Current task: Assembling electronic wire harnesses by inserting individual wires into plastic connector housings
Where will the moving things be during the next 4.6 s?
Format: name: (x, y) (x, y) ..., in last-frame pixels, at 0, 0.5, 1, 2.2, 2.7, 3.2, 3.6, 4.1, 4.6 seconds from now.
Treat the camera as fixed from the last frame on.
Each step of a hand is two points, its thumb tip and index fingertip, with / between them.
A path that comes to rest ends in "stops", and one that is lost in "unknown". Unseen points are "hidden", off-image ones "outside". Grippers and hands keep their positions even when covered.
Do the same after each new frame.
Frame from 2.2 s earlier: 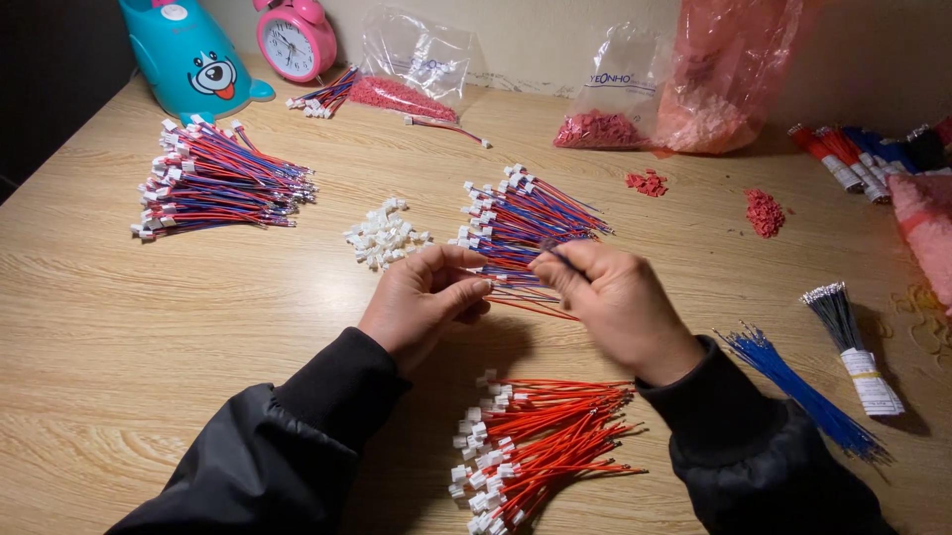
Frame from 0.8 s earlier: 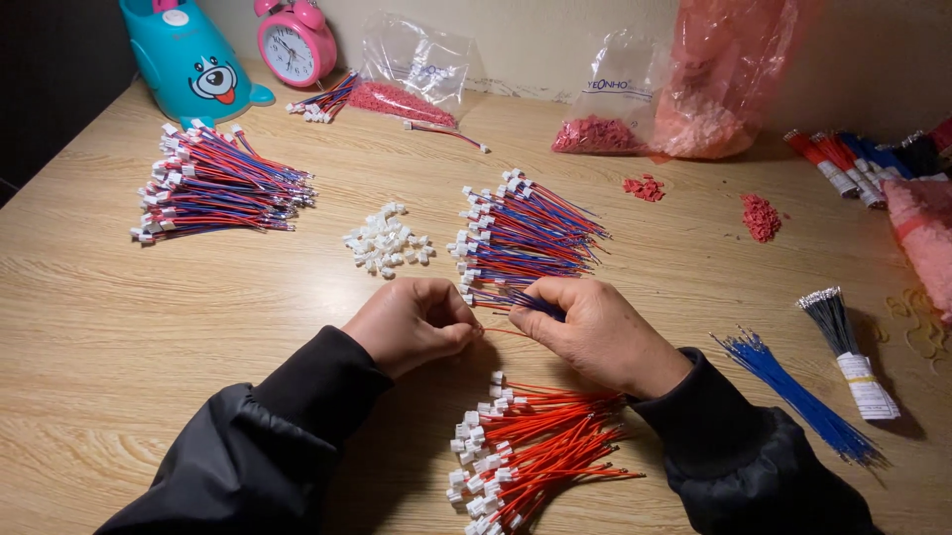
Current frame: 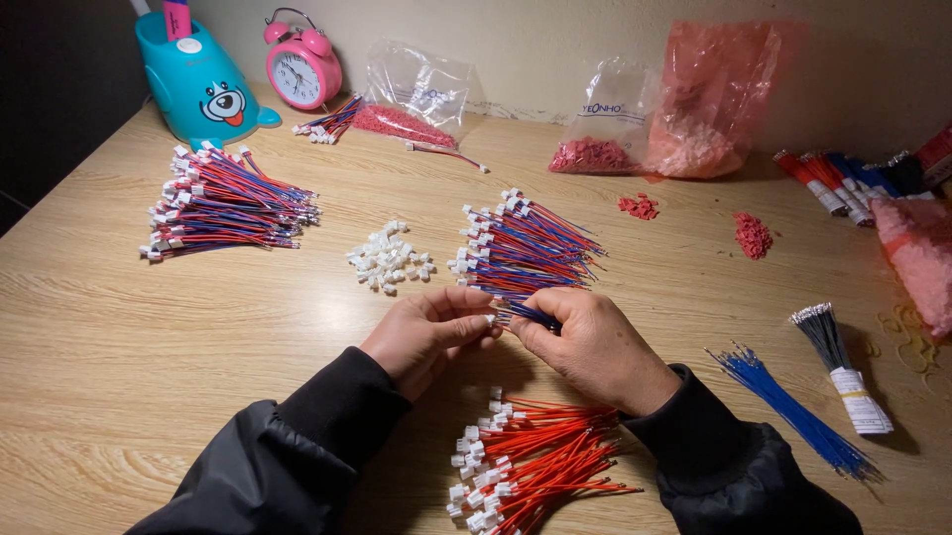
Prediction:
small bunch of blue wires: (531, 314) (530, 313) (532, 313) (532, 318) (548, 279) (517, 304) (509, 313) (526, 314) (529, 314)
left hand: (491, 320)/(490, 298) (491, 321)/(490, 296) (493, 319)/(491, 297) (494, 318)/(491, 298) (486, 305)/(478, 283) (506, 387)/(509, 383) (486, 337)/(491, 321) (492, 327)/(492, 317) (489, 319)/(494, 303)
right hand: (522, 324)/(520, 330) (525, 321)/(525, 330) (523, 322)/(526, 331) (522, 326)/(520, 324) (542, 282)/(531, 292) (520, 307)/(526, 328) (516, 319)/(514, 334) (512, 322)/(509, 325) (514, 327)/(516, 328)

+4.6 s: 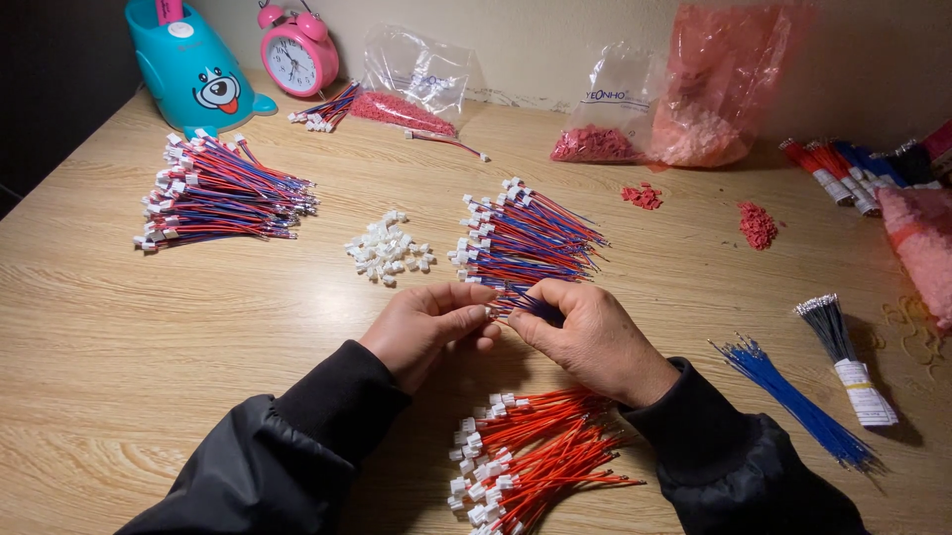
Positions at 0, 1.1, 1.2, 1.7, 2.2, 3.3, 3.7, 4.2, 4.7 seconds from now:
small bunch of blue wires: (530, 305) (534, 289) (565, 260) (535, 281) (556, 331) (549, 268) (555, 294) (543, 317) (539, 319)
pile of red wires with white connectors: (534, 455) (534, 455) (534, 455) (534, 455) (553, 439) (525, 413) stops
left hand: (489, 310)/(494, 294) (493, 306)/(492, 284) (485, 307)/(486, 289) (502, 380)/(508, 351) (509, 501)/(555, 445) (524, 370)/(520, 360) (526, 369)/(516, 358) (504, 365)/(503, 347) (484, 344)/(497, 334)
right hand: (515, 318)/(516, 319) (529, 295)/(518, 312) (558, 258)/(548, 275) (531, 287)/(539, 313) (546, 345)/(577, 373) (544, 272)/(540, 293) (545, 294)/(540, 312) (535, 321)/(526, 342) (529, 330)/(542, 355)

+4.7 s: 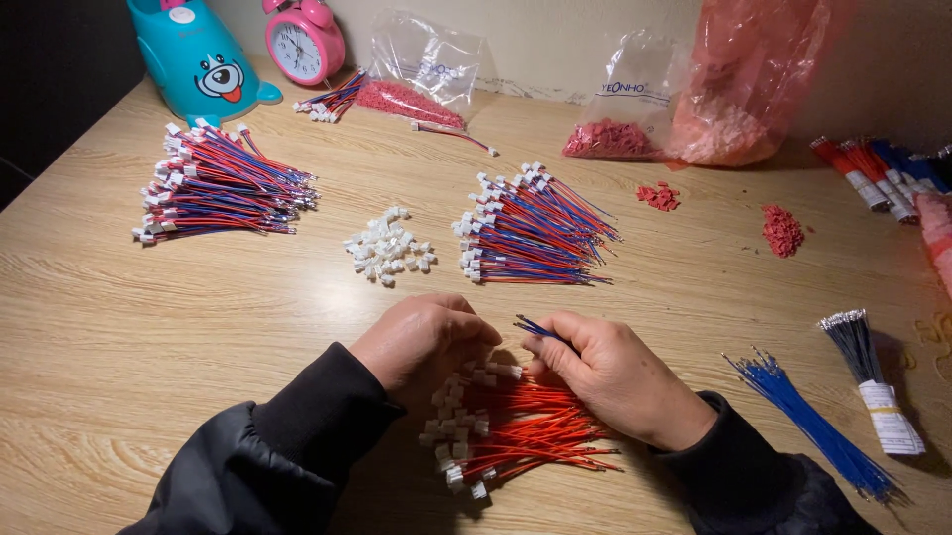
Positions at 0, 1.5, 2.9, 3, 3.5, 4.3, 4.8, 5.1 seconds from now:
small bunch of blue wires: (540, 330) (542, 324) (524, 302) (522, 309) (556, 303) (541, 304) (550, 309) (549, 308)
left hand: (482, 352)/(496, 343) (494, 352)/(499, 349) (510, 314)/(516, 314) (510, 313)/(514, 323) (499, 307)/(512, 297) (497, 324)/(501, 291) stops
right hand: (528, 342)/(542, 368) (527, 335)/(537, 363) (518, 316)/(537, 350) (514, 322)/(543, 354) (529, 313)/(536, 324) (526, 311)/(530, 305) (531, 318)/(544, 330) (533, 317)/(543, 328)

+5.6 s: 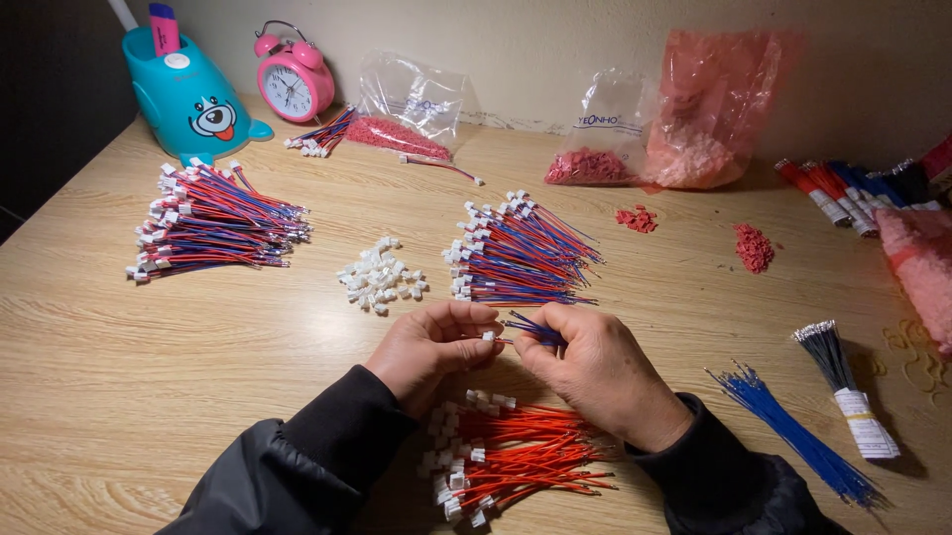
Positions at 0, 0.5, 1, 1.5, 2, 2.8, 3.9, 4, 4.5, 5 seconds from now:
small bunch of blue wires: (538, 331) (540, 329) (536, 327) (534, 326) (531, 325) (532, 325) (535, 334) (535, 334) (530, 335) (582, 282)
red wire with white connector: (495, 337) (497, 338) (494, 336) (496, 334) (494, 336) (496, 336) (498, 342) (498, 340) (502, 345) (521, 340)
left hand: (489, 349)/(490, 320) (490, 349)/(488, 319) (487, 347)/(486, 311) (485, 335)/(483, 312) (484, 340)/(482, 308) (484, 337)/(484, 310) (490, 336)/(489, 310) (492, 338)/(489, 310) (502, 343)/(497, 316) (480, 332)/(492, 298)
right hand: (521, 342)/(531, 352) (525, 343)/(539, 353) (519, 340)/(535, 349) (520, 337)/(540, 347) (517, 337)/(532, 350) (520, 333)/(538, 350) (524, 346)/(524, 356) (527, 345)/(526, 354) (517, 343)/(519, 355) (560, 280)/(546, 283)

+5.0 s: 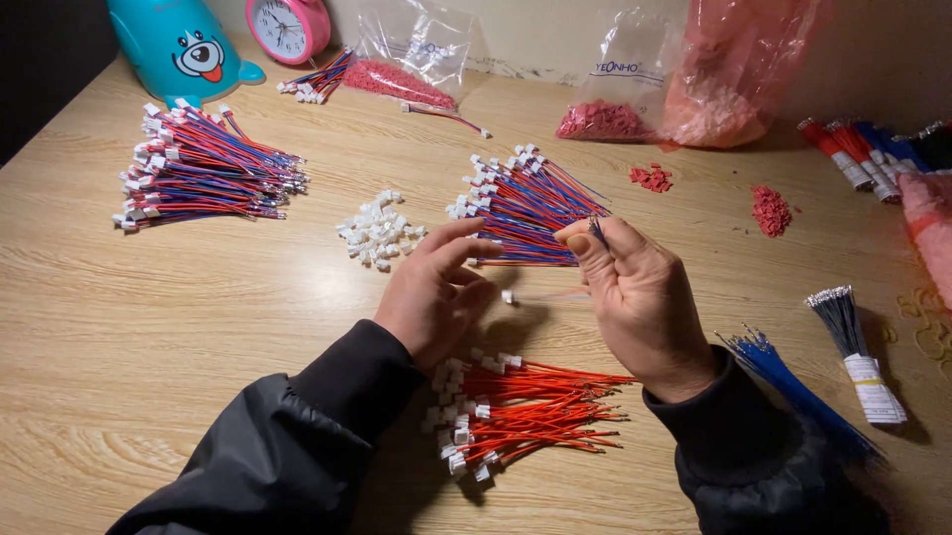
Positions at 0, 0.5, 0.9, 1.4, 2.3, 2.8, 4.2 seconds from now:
small bunch of blue wires: (598, 233) (594, 238) (544, 300) (545, 299) (536, 254) (511, 288) (541, 277)
red wire with white connector: (528, 297) (528, 297) (503, 295) (495, 300) hidden hidden hidden
left hand: (486, 288)/(499, 253) (501, 324)/(511, 314) (487, 282)/(497, 268) (472, 284)/(484, 277) (486, 300)/(499, 282) (497, 287)/(498, 271) (487, 283)/(493, 265)
right hand: (575, 231)/(559, 235) (575, 234)/(559, 252) (522, 310)/(524, 313) (547, 319)/(546, 319) (536, 258)/(530, 283) (501, 293)/(494, 314) (523, 278)/(516, 287)

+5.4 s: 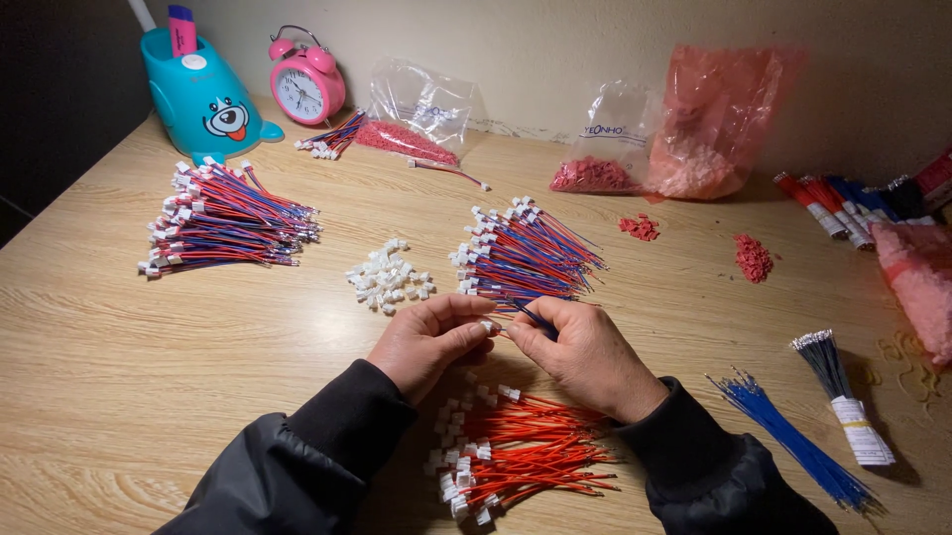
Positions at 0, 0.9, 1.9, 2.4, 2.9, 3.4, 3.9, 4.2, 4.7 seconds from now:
small bunch of blue wires: (537, 320) (562, 273) (534, 326) (538, 321) (528, 327) (533, 328) (527, 321) (553, 280) (505, 327)
red wire with white connector: hidden hidden (517, 376) (503, 335) (499, 336) (502, 335) (501, 325) (508, 326) hidden
left hand: (489, 329)/(492, 305) (487, 330)/(493, 308) (505, 377)/(507, 368) (495, 336)/(499, 324) (495, 332)/(499, 318) (496, 332)/(498, 319) (494, 325)/(498, 313) (484, 343)/(496, 311) (491, 369)/(489, 357)
right hand: (517, 329)/(515, 336) (550, 281)/(537, 294) (516, 333)/(509, 332) (523, 327)/(520, 330) (516, 335)/(513, 340) (519, 337)/(521, 345) (516, 326)/(507, 334) (546, 286)/(535, 293) (508, 333)/(506, 338)

